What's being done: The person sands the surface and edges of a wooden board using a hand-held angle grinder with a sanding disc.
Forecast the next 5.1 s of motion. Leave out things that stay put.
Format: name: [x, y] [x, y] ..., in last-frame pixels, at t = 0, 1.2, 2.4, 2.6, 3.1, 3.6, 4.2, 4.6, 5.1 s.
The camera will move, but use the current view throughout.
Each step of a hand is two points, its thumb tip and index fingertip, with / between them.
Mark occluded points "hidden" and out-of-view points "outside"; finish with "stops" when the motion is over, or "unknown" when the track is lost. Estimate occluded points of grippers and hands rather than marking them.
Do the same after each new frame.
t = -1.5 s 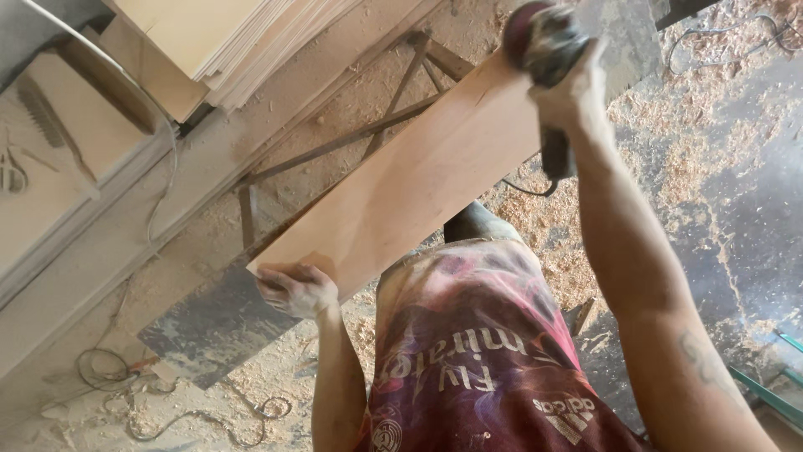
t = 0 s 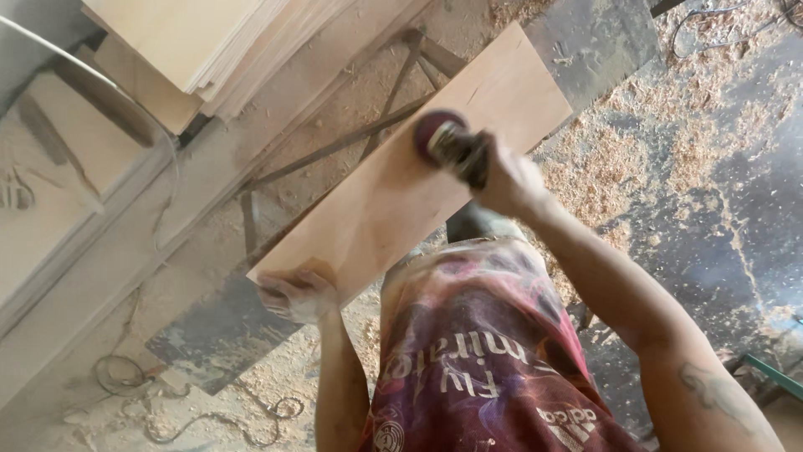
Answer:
angle grinder with sanding disc: [470, 157] [557, 96] [610, 184] [600, 228] [549, 227] [458, 217] [537, 163] [508, 173] [564, 227]
light wooden board: [412, 169] [413, 176] [412, 158] [409, 165] [407, 154] [379, 187] [382, 187] [380, 188] [372, 192]
left hand: [294, 270]/[256, 279] [295, 270]/[255, 277] [299, 251]/[249, 255] [326, 232]/[277, 200] [369, 252]/[325, 209] [336, 290]/[300, 249] [336, 287]/[303, 250] [334, 286]/[300, 250] [324, 249]/[265, 201]
right hand: [474, 182]/[487, 133] [545, 116]/[586, 67] [600, 190]/[654, 171] [588, 229]/[633, 225] [536, 237]/[583, 211] [466, 237]/[474, 197] [528, 176]/[562, 148] [510, 195]/[536, 164] [568, 221]/[588, 219]

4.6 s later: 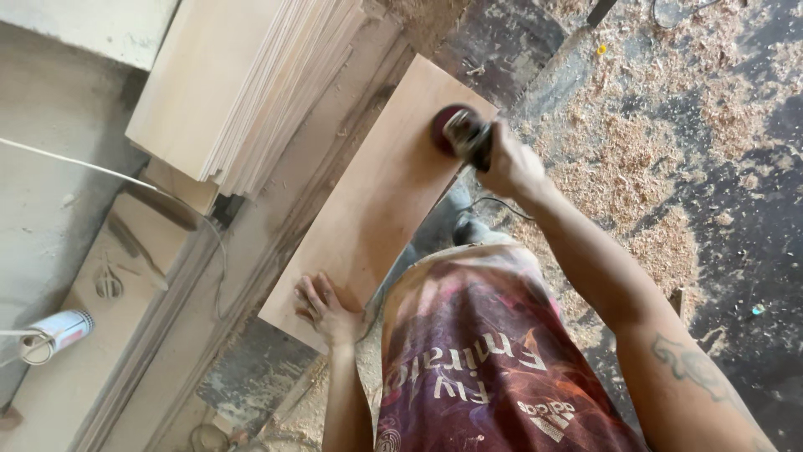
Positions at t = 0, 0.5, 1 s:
angle grinder with sanding disc: [477, 144] [557, 179] [566, 215]
left hand: [361, 301]/[319, 273] [338, 266]/[277, 236] [380, 215]/[323, 176]
right hand: [485, 164]/[500, 127] [557, 172]/[579, 164] [567, 202]/[591, 200]

